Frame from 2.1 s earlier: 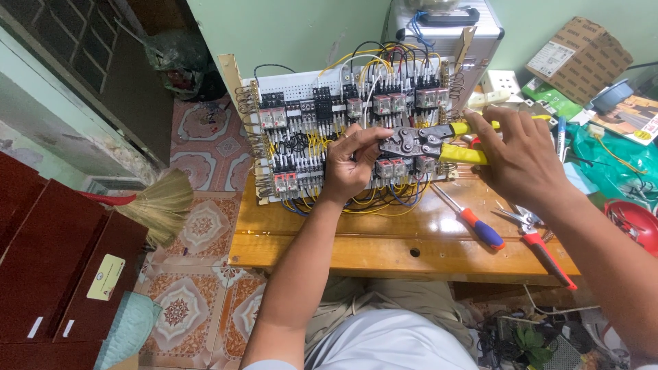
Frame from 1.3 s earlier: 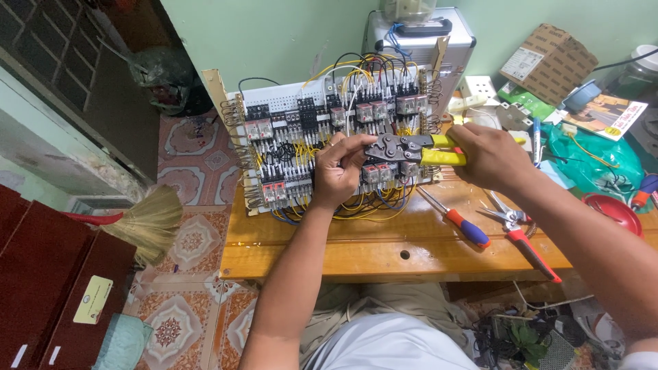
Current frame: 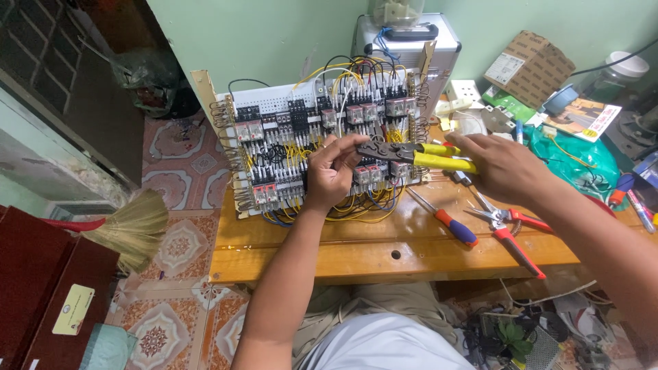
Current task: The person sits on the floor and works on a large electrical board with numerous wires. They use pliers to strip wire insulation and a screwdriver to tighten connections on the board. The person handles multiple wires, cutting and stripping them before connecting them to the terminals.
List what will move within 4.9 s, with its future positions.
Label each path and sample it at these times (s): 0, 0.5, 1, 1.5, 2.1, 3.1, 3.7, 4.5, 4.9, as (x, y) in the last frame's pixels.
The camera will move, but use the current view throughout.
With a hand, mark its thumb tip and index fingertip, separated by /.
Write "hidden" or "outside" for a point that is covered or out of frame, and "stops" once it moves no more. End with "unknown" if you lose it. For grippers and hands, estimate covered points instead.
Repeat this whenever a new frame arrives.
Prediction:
yellow-handled crimping pliers: (416, 154) (509, 120) (587, 149) stops
white wire with crimped terminal: (340, 103) (338, 101) (326, 102) (328, 101) (337, 106) (342, 110) (344, 107) stops
left hand: (357, 155)/(365, 141) (363, 150)/(361, 145) (320, 136)/(310, 117) (332, 138)/(314, 114) (345, 148)/(342, 140) (353, 147)/(347, 145) (353, 144)/(359, 147) (361, 152)/(362, 153) (355, 145)/(357, 142)
right hand: (464, 172)/(447, 136) (514, 147)/(516, 128) (609, 177)/(634, 174) (590, 176)/(614, 177) (566, 149)/(580, 142) (361, 168)/(359, 171) (359, 160)/(358, 165) (363, 160)/(361, 165) (365, 159)/(363, 163)

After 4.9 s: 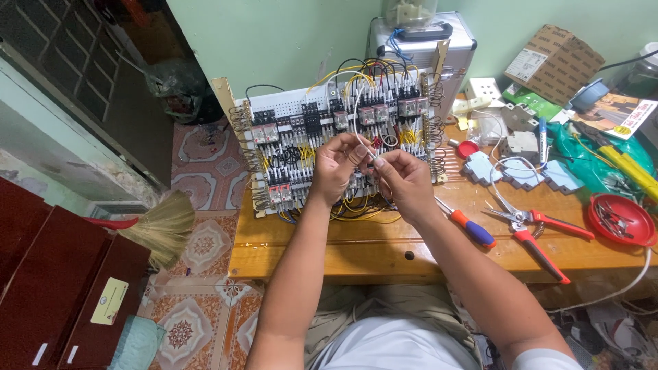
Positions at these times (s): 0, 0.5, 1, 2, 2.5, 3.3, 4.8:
blue and orange screwdriver: (460, 218) (460, 218) (460, 218) (460, 218) (460, 218) (460, 218) (359, 154)
white wire with crimped terminal: (357, 105) (338, 88) (324, 58) (332, 55) (330, 56) (335, 57) (332, 61)
left hand: (367, 146)/(369, 143) (336, 125)/(337, 124) (291, 58)/(293, 67) (309, 79)/(309, 83) (310, 82)/(309, 86) (320, 89)/(318, 92) (315, 94)/(313, 97)
right hand: (377, 159)/(375, 163) (381, 175)/(380, 168) (379, 189)/(378, 186) (375, 193)/(376, 189) (375, 193)/(375, 189) (374, 193)/(375, 191) (376, 181)/(372, 180)

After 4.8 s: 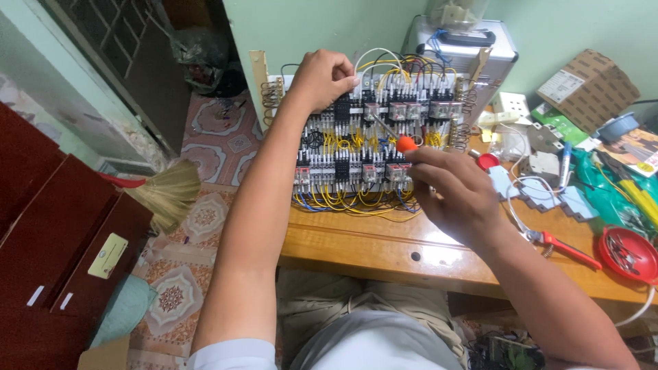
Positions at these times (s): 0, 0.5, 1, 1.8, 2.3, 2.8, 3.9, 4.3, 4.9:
blue and orange screwdriver: (406, 145) (371, 124) (366, 117) (369, 109) (371, 104) (373, 104) (395, 101) (391, 103) (386, 105)
right hand: (416, 176)/(412, 174) (375, 145)/(370, 143) (371, 141)/(363, 135) (362, 131)/(357, 121) (363, 111)/(358, 108) (370, 116)/(362, 112) (412, 117)/(405, 113) (409, 119)/(404, 116) (402, 122)/(397, 116)

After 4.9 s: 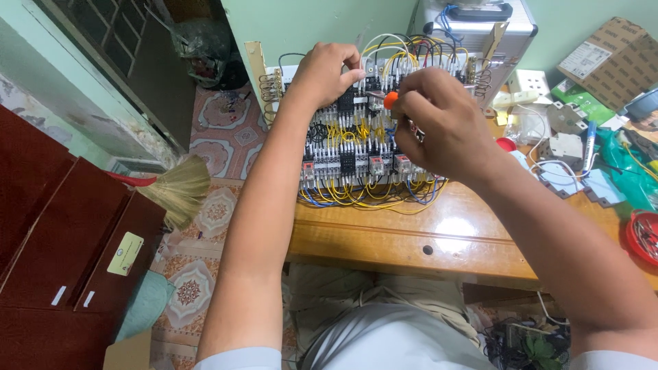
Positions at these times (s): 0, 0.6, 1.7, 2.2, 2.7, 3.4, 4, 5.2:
blue and orange screwdriver: (392, 100) (376, 98) hidden hidden hidden (442, 47) (451, 50) (500, 224)
left hand: (364, 73)/(358, 75) (365, 75)/(359, 80) (360, 74)/(358, 78) (361, 75)/(358, 79) (361, 66)/(352, 79) (360, 65)/(357, 74) (361, 70)/(362, 49) (366, 76)/(378, 32)
right hand: (410, 117)/(403, 111) (372, 115)/(377, 114) (366, 101)/(376, 91) (355, 103)/(384, 99) (354, 106)/(368, 93) (449, 33)/(457, 41) (452, 49)/(471, 46) (500, 238)/(506, 227)

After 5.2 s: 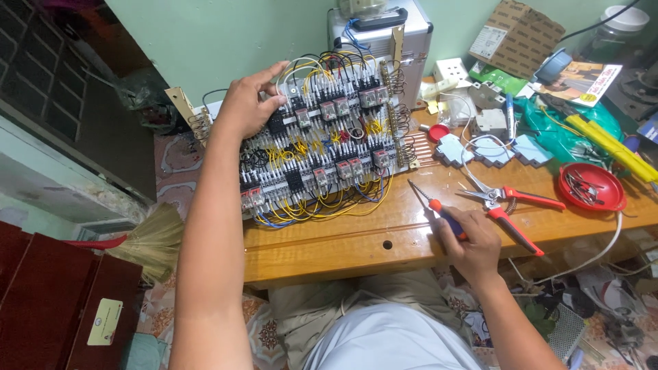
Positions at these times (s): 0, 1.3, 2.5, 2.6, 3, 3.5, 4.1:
short white wire piece: (468, 118) (469, 124) (385, 230) (388, 232) (375, 246) (377, 225) (383, 231)
long white cable: (463, 159) (463, 159) (463, 159) (463, 159) (463, 159) (463, 159) (481, 143)
left hand: (283, 101)/(284, 60) (279, 101)/(283, 64) (360, 175)/(352, 164) (343, 176)/(335, 171) (351, 189)/(361, 192) (347, 201)/(355, 198) (360, 208)/(368, 205)
right hand: (441, 220)/(444, 209) (498, 160)/(493, 146) (453, 228)/(445, 224) (463, 228)/(452, 225) (433, 235)/(428, 231) (504, 168)/(507, 166) (464, 169)/(468, 169)

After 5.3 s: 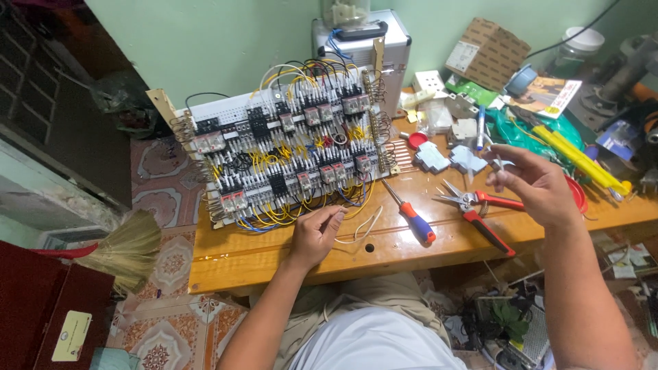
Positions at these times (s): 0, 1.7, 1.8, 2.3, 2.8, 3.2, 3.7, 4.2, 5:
long white cable: (499, 164) (569, 69) (569, 97) (511, 136) (512, 131) (503, 131) (456, 143) (441, 146) (474, 136)
left hand: (341, 215)/(346, 210) (341, 218)/(346, 211) (342, 219)/(346, 212) (343, 219)/(346, 212) (343, 219)/(346, 212) (340, 216)/(346, 211) (345, 202)/(350, 191) (346, 208)/(349, 203) (355, 218)/(354, 215)
right hand: (497, 177)/(491, 149) (622, 77)/(609, 66) (616, 71)/(593, 83) (541, 110)/(542, 110) (533, 116)/(537, 117) (546, 112)/(549, 112) (376, 202)/(376, 194) (361, 207)/(360, 204) (366, 217)/(362, 213)

